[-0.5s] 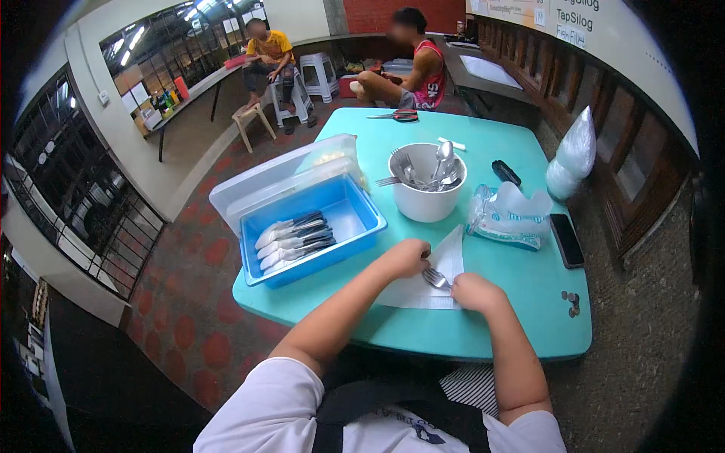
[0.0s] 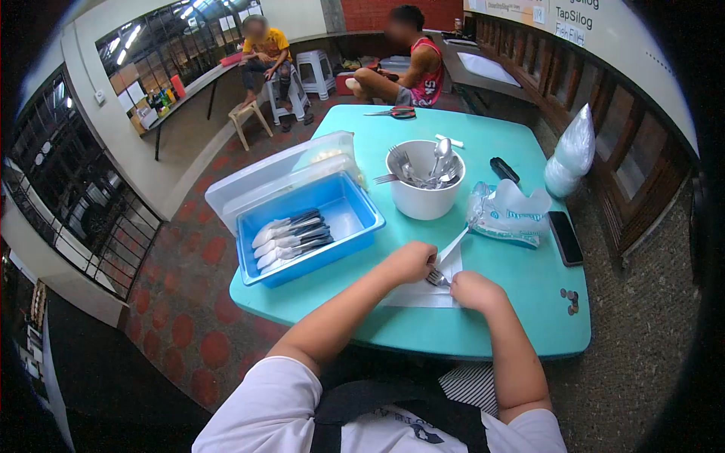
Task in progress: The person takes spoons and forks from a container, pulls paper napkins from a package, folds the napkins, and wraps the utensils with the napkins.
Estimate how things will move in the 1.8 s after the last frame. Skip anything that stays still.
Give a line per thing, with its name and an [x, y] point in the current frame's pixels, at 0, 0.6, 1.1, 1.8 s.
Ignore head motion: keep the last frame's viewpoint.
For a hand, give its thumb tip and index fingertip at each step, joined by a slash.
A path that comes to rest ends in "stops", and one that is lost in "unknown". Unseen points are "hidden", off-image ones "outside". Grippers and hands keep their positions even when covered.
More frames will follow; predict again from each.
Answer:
white paper napkin: [434, 280] [434, 279] [434, 276] [431, 240]
metal spoon and fork pair: [446, 283] [447, 284] [447, 285] [450, 256]
left hand: [427, 266]/[429, 264] [431, 267]/[435, 261] [423, 273]/[418, 265] [433, 235]/[429, 233]
right hand: [451, 290]/[457, 293] [452, 290]/[457, 293] [453, 291]/[457, 295] [456, 264]/[456, 269]

